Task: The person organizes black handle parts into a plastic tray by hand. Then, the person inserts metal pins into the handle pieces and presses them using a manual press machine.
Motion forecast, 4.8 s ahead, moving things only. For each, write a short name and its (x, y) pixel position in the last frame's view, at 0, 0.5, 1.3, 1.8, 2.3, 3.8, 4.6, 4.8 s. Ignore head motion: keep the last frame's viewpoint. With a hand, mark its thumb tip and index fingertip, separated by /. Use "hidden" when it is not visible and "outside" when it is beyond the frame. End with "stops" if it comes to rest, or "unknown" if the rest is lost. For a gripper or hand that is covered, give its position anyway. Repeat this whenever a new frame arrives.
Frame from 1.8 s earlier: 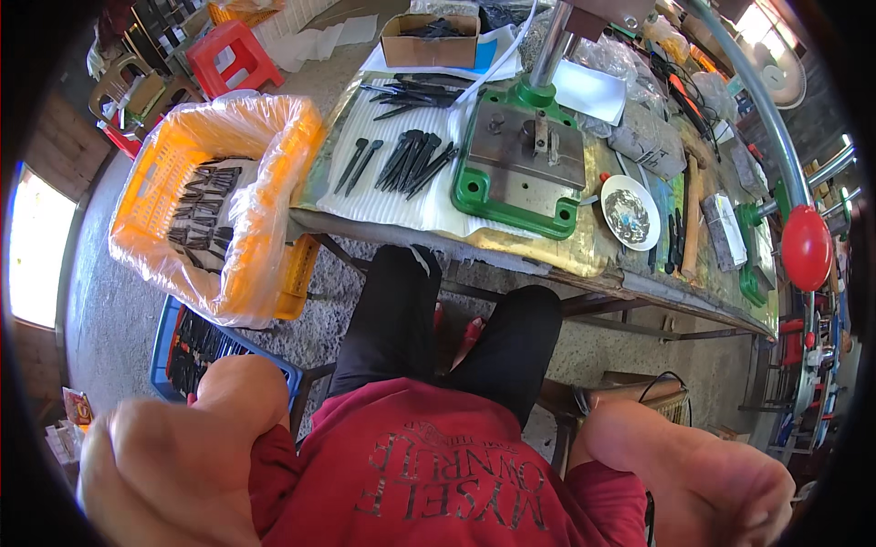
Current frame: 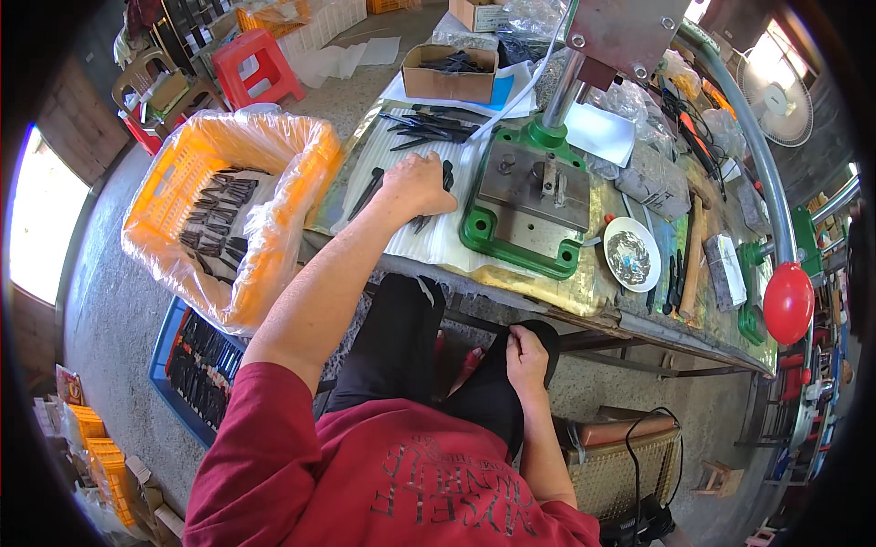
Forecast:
bunch of black handle parts: (427, 185) (426, 180) (433, 179) (430, 178) (441, 181) (374, 171) (389, 169) (392, 167)
left hand: (443, 198)/(428, 166) (436, 192)/(427, 165) (432, 191)/(425, 171) (435, 187)/(427, 170) (439, 195)/(436, 173) (388, 152)/(377, 132) (397, 146)/(390, 127) (399, 146)/(391, 126)

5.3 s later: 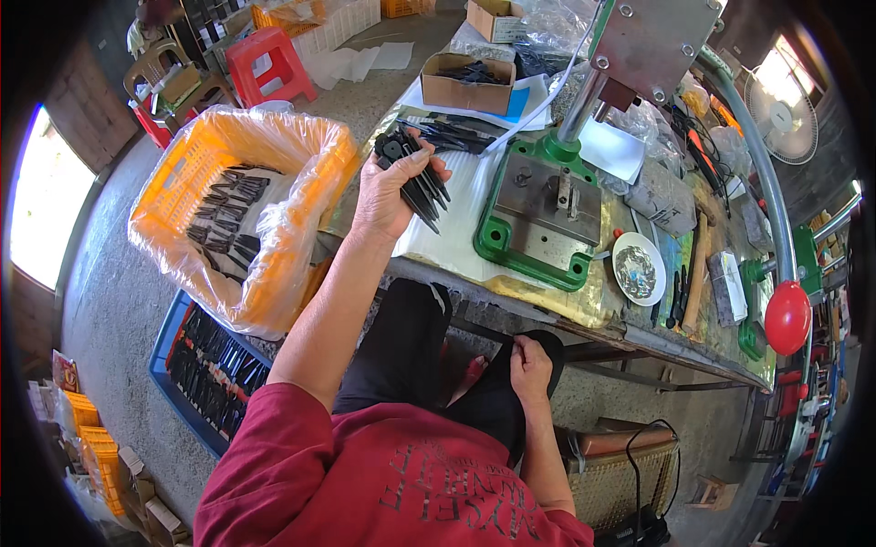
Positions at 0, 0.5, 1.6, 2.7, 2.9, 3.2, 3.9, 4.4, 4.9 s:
bunch of black handle parts: (411, 172) (446, 179) (428, 167) (140, 339) (167, 344) (200, 346) (203, 329) (203, 323) (202, 322)
left hand: (423, 152)/(416, 133) (464, 188)/(455, 165) (451, 172)/(446, 169) (138, 321)/(136, 319) (162, 329)/(161, 331) (191, 330)/(191, 334) (199, 317)/(194, 323) (200, 308)/(195, 312) (203, 306)/(197, 311)

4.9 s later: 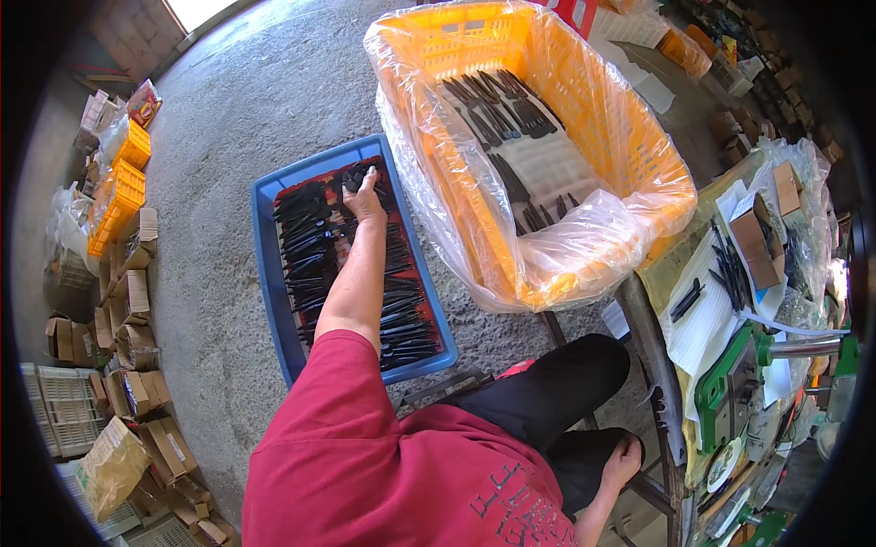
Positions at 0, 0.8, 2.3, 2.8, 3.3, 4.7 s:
left hand: (374, 169)/(363, 167) (341, 175)/(346, 178) (347, 173)/(344, 179) (367, 194)/(354, 181) (372, 209)/(368, 192) (341, 227)/(337, 220)

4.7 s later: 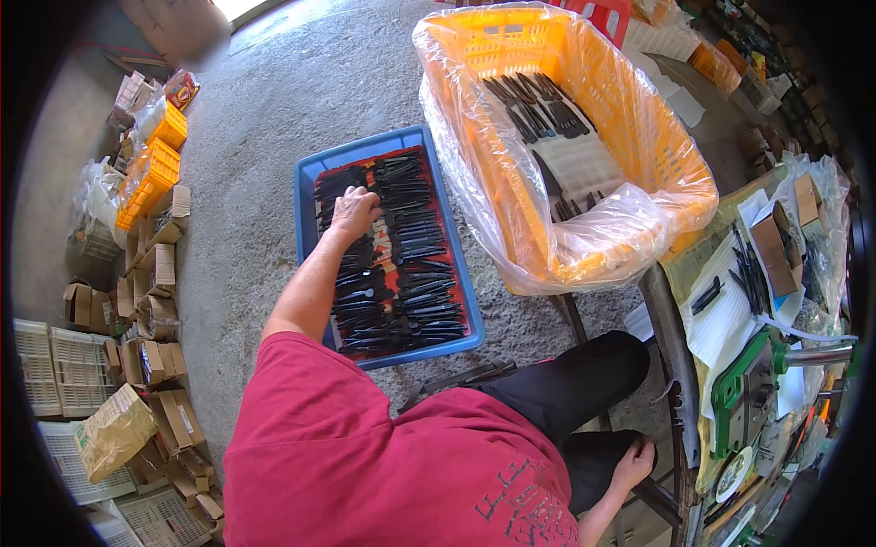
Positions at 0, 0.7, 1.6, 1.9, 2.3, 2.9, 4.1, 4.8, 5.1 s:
black handle piece: hidden hidden hidden hidden (748, 278) (755, 273) (657, 468) (716, 393) (728, 372)
left hand: (379, 211)/(375, 204) (390, 206)/(384, 203) (704, 286)/(725, 268) (747, 276)/(749, 271) (747, 282)/(750, 280) (752, 272)/(754, 266) (638, 475)/(640, 470) (707, 418)/(701, 414) (725, 383)/(726, 375)
right hand: (641, 439)/(645, 435) (641, 441)/(644, 436) (632, 445)/(637, 441) (631, 443)/(636, 438) (628, 444)/(635, 439) (629, 444)/(635, 440) (663, 474)/(665, 464) (710, 470)/(715, 463) (733, 459)/(739, 451)

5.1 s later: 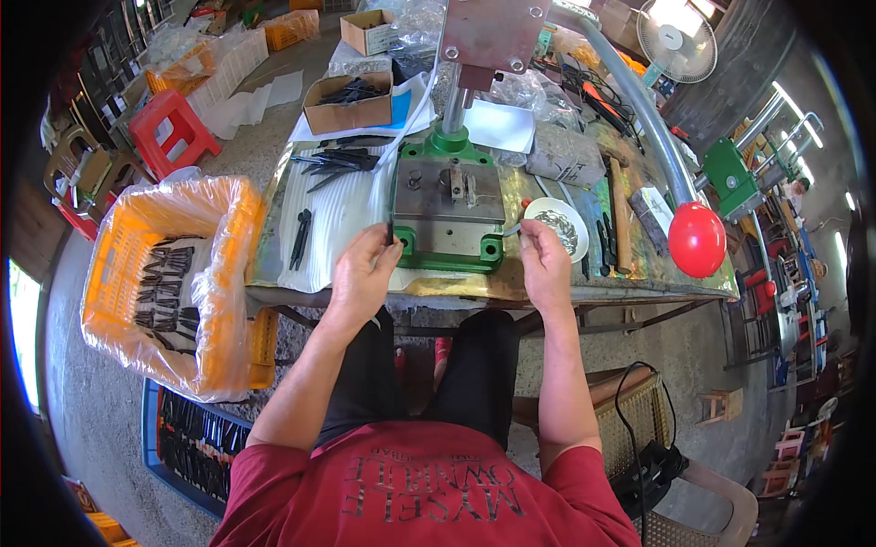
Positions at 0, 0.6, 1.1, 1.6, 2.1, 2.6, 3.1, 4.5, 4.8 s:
black handle piece: (389, 238) (415, 224) (422, 226) (270, 216) (296, 228) (279, 227) (298, 235) (375, 332) (371, 331)
left hand: (397, 246)/(395, 239) (416, 241)/(410, 234) (422, 241)/(413, 238) (272, 234)/(266, 233) (291, 246)/(285, 244) (277, 241)/(271, 238) (297, 245)/(311, 243) (382, 337)/(381, 328) (379, 335)/(379, 327)
right hand: (527, 237)/(527, 224) (504, 240)/(514, 220) (509, 242)/(517, 224) (511, 244)/(518, 225) (509, 245)/(517, 227) (507, 245)/(517, 227) (500, 246)/(509, 228) (579, 226)/(575, 218) (563, 223)/(564, 220)

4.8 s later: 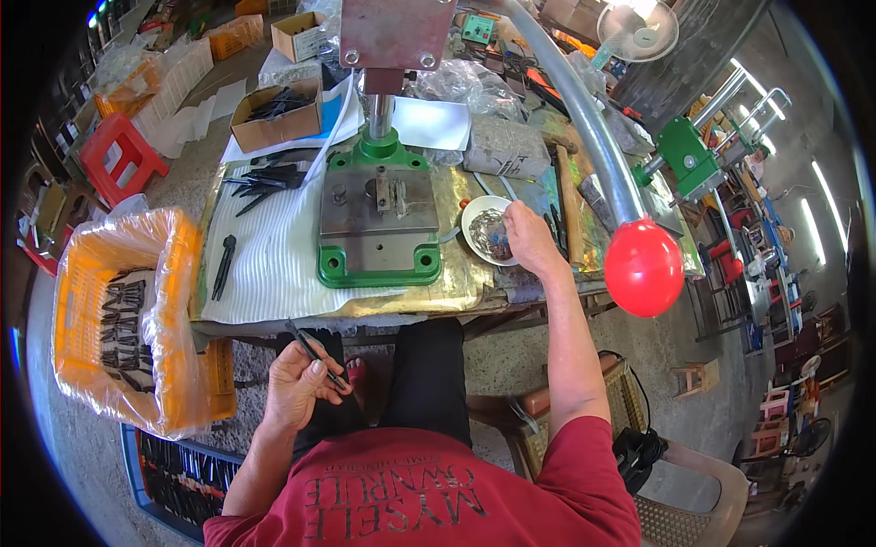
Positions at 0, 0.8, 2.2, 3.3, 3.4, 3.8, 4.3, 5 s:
black handle piece: (315, 356) (321, 296) (332, 301) (344, 156) (347, 154) (366, 152) (368, 152) (374, 157)
small metal pin: hidden (403, 298) (379, 321) hidden hidden hidden hidden hidden
left hand: (322, 360)/(322, 350) (335, 307)/(340, 296) (351, 311)/(353, 301) (359, 169)/(357, 162) (362, 166)/(360, 160) (375, 163)/(375, 158) stops
right hand: (510, 220)/(511, 216) (406, 299)/(417, 285) (386, 318)/(401, 298) (413, 342)/(415, 335) (414, 343)/(416, 336) (416, 348)/(418, 344) (417, 348)/(418, 345) (406, 352)/(407, 348)

